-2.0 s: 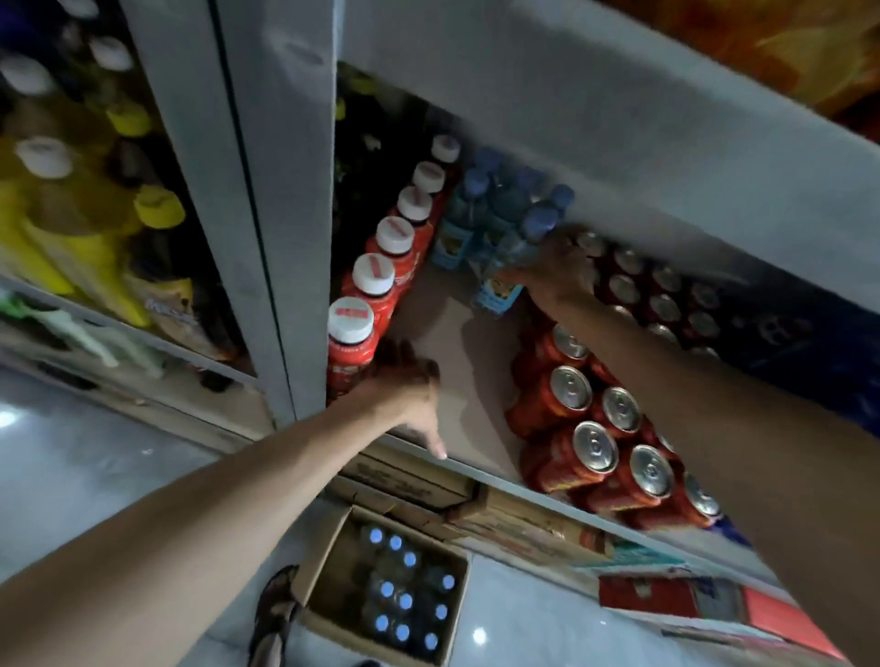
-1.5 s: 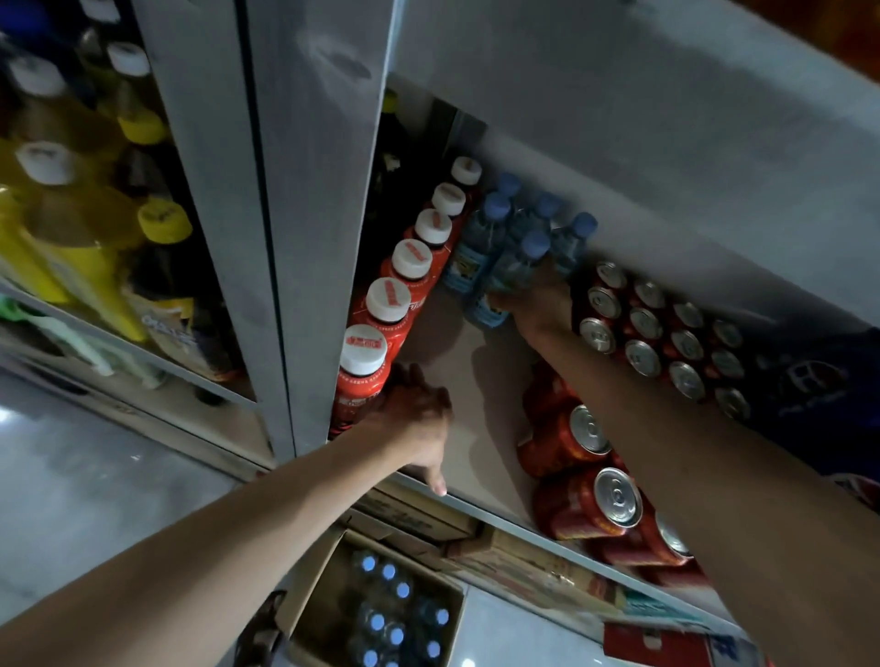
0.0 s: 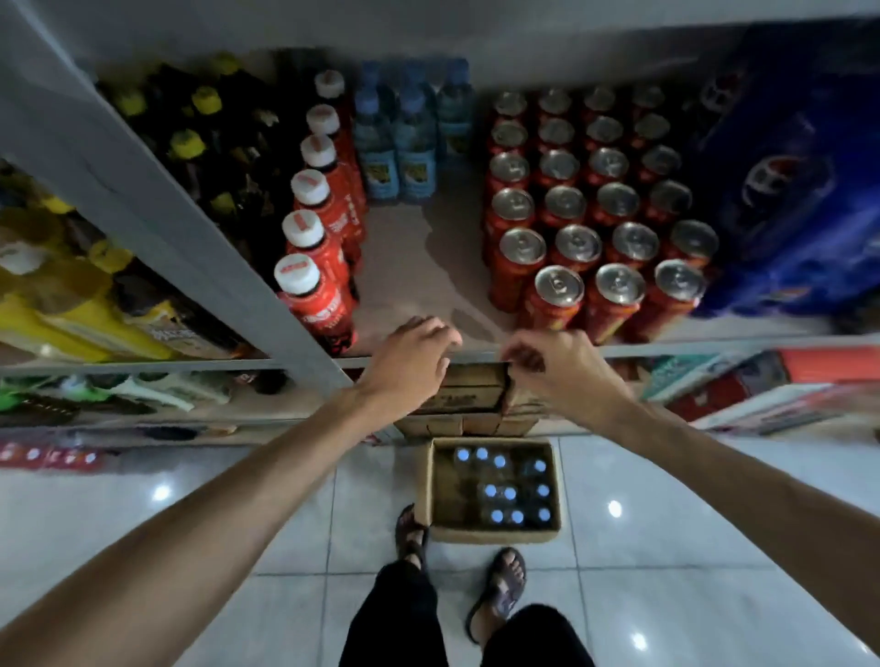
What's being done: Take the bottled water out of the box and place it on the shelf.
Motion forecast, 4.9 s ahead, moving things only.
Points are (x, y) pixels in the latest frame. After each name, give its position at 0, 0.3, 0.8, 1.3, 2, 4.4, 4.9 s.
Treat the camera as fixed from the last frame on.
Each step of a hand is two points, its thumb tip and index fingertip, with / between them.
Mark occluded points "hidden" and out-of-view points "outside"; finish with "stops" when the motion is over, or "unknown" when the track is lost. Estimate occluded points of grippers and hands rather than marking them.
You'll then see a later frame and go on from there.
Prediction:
blue-capped water bottle: (463, 461) (463, 461) (463, 461) (461, 462) (513, 497) (463, 150) (458, 143)
left hand: (449, 360)/(459, 342) (450, 471)/(451, 462) (442, 490)/(436, 454) (434, 478)/(430, 443) (501, 522)/(498, 492) (456, 355)/(416, 276) (456, 353)/(416, 274)
right hand: (515, 370)/(503, 363) (542, 477)/(540, 476) (477, 510)/(480, 503) (465, 464)/(463, 453) (534, 491)/(538, 487) (468, 155)/(481, 148) (461, 145)/(478, 146)

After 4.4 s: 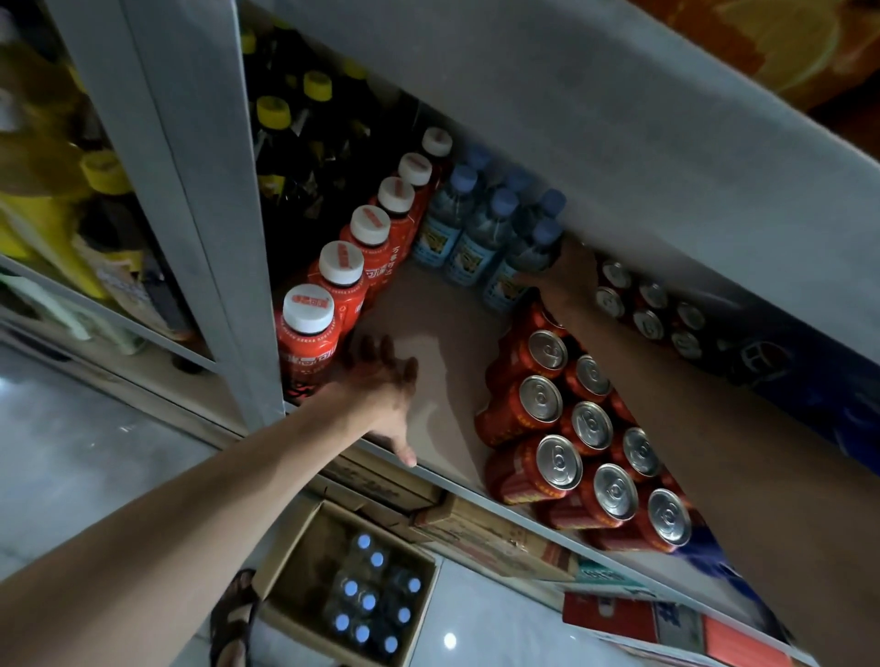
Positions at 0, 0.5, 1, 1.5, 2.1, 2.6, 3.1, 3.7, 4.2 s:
blue-capped water bottle: (349, 593) (349, 593) (349, 593) (349, 593) (349, 593) (349, 593) (358, 600) (373, 611) outside
left hand: (415, 461)/(414, 354) (415, 460)/(415, 351) (409, 458)/(415, 348) (419, 462)/(412, 378) (387, 589)/(385, 575) (329, 563)/(332, 520) (306, 550)/(307, 515) (351, 638)/(366, 597) outside
right hand: (527, 276)/(538, 274) (524, 263)/(536, 269) (520, 270)/(535, 252) (546, 347)/(545, 324) (442, 653)/(437, 643) (359, 612)/(365, 607) (348, 590)/(358, 575) (404, 615)/(405, 620) outside

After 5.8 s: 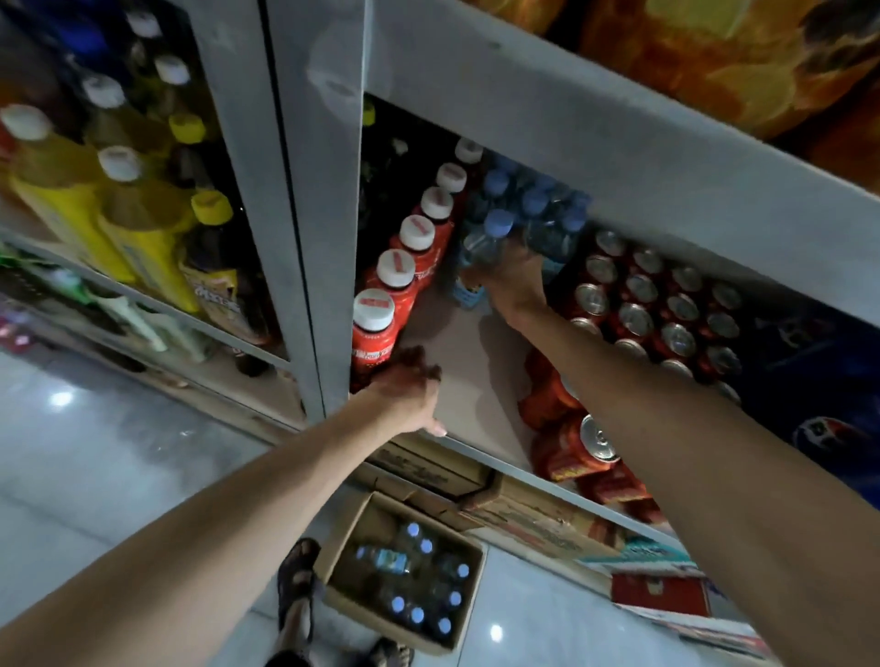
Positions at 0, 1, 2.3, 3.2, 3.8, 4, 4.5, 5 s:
blue-capped water bottle: (480, 259) (467, 245) hidden hidden hidden hidden (466, 252) (466, 252)
blue-capped water bottle: (386, 560) (386, 560) (386, 560) (391, 563) (409, 563) (460, 591) (586, 643) (565, 386)
left hand: (443, 424)/(432, 368) (446, 426)/(433, 359) (391, 553)/(396, 541) (346, 532)/(348, 509) (390, 585)/(408, 545) (444, 618)/(459, 571) outside/(589, 663) (517, 456)/(516, 389)
right hand: (469, 279)/(491, 249) (456, 264)/(479, 241) (450, 628)/(450, 620) (373, 558)/(387, 543) (417, 556)/(424, 560) (480, 583)/(482, 580) (638, 666)/(637, 627) (575, 396)/(609, 348)

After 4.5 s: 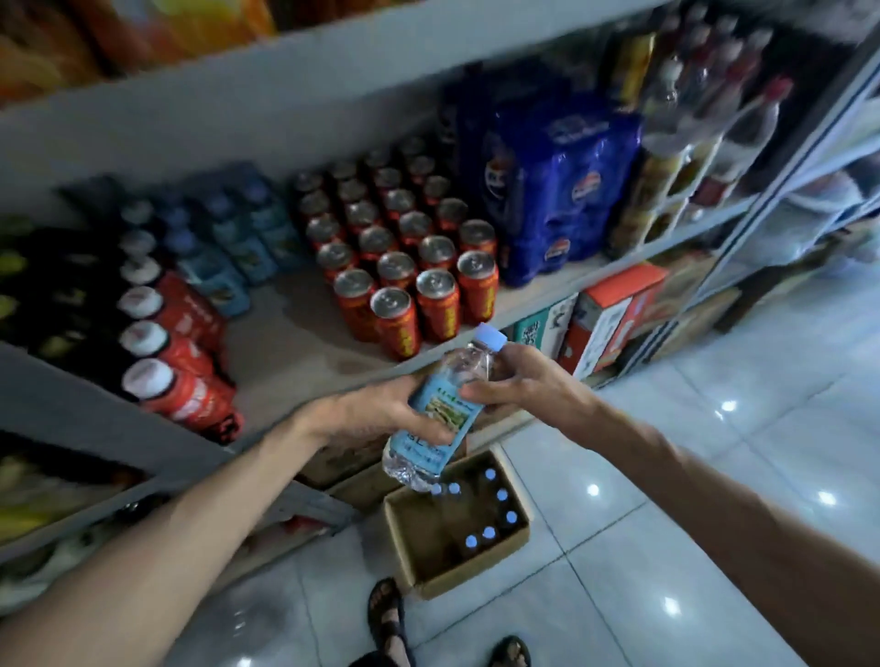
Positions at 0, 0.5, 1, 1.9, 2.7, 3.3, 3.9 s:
blue-capped water bottle: (440, 411) (288, 292) (243, 261) stops
left hand: (439, 440)/(458, 420) (309, 362)/(284, 326) (312, 395)/(264, 367) (294, 386)/(271, 367) (303, 401)/(280, 375) (417, 483)/(416, 481) (418, 535)/(404, 537)
right hand: (455, 390)/(451, 373) (270, 292)/(278, 244) (232, 268)/(237, 232) (236, 279)/(246, 256) (252, 271)/(249, 262) (495, 456)/(492, 458) (466, 535)/(468, 521)

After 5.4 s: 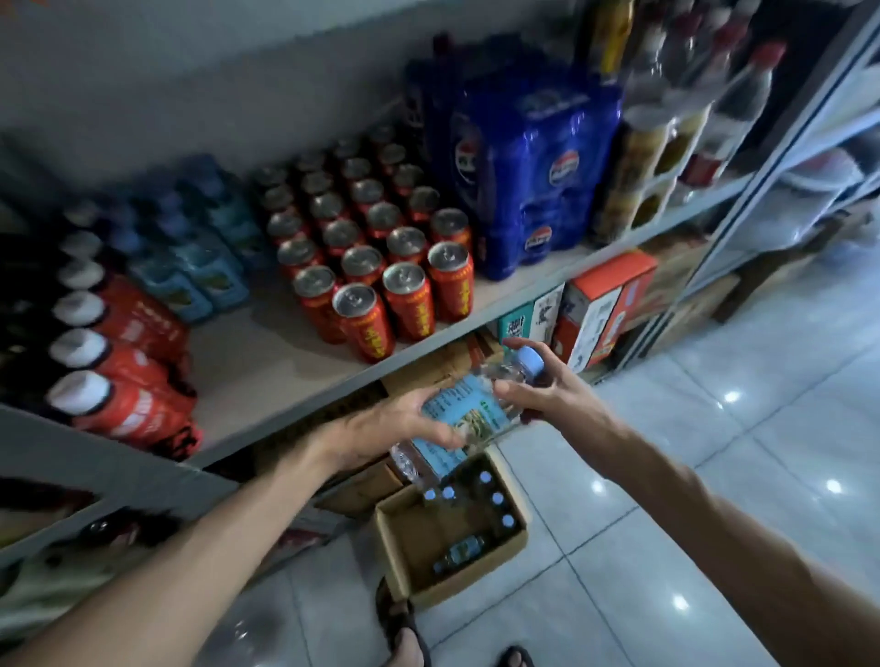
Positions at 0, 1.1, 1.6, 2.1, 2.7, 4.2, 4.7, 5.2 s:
blue-capped water bottle: (465, 415) (186, 242) (214, 249) (214, 238) (195, 234) stops
blue-capped water bottle: (461, 553) (461, 553) (461, 553) (461, 553) (461, 553) (463, 551) (455, 555) (443, 531)
left hand: (459, 447)/(471, 414) (280, 389)/(220, 338) unknown
right hand: (491, 394)/(491, 354) (195, 250)/(196, 209) (219, 267)/(221, 215) (235, 247)/(236, 221) (223, 238)/(223, 187) (452, 552)/(453, 535) (463, 547)/(462, 533) (444, 541)/(450, 524)

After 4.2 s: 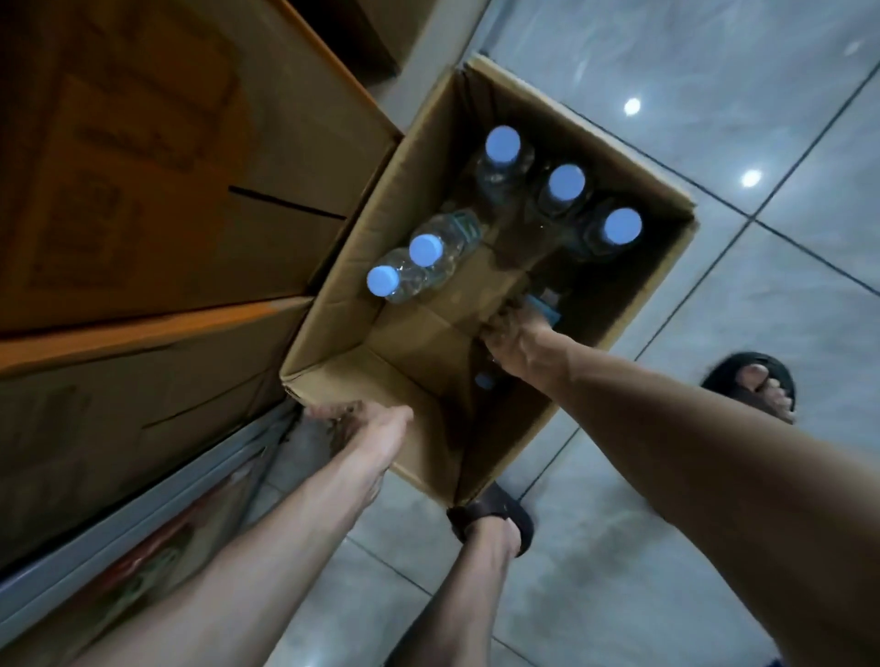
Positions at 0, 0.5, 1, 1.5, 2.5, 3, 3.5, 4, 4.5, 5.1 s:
blue-capped water bottle: (523, 330) (511, 349) (466, 343) hidden hidden hidden hidden hidden hidden hidden
left hand: (409, 408)/(385, 416) (406, 401)/(356, 408) (422, 415)/(350, 392) unknown
right hand: (506, 353)/(491, 319) (524, 334)/(508, 307) (477, 379)/(473, 324) unknown

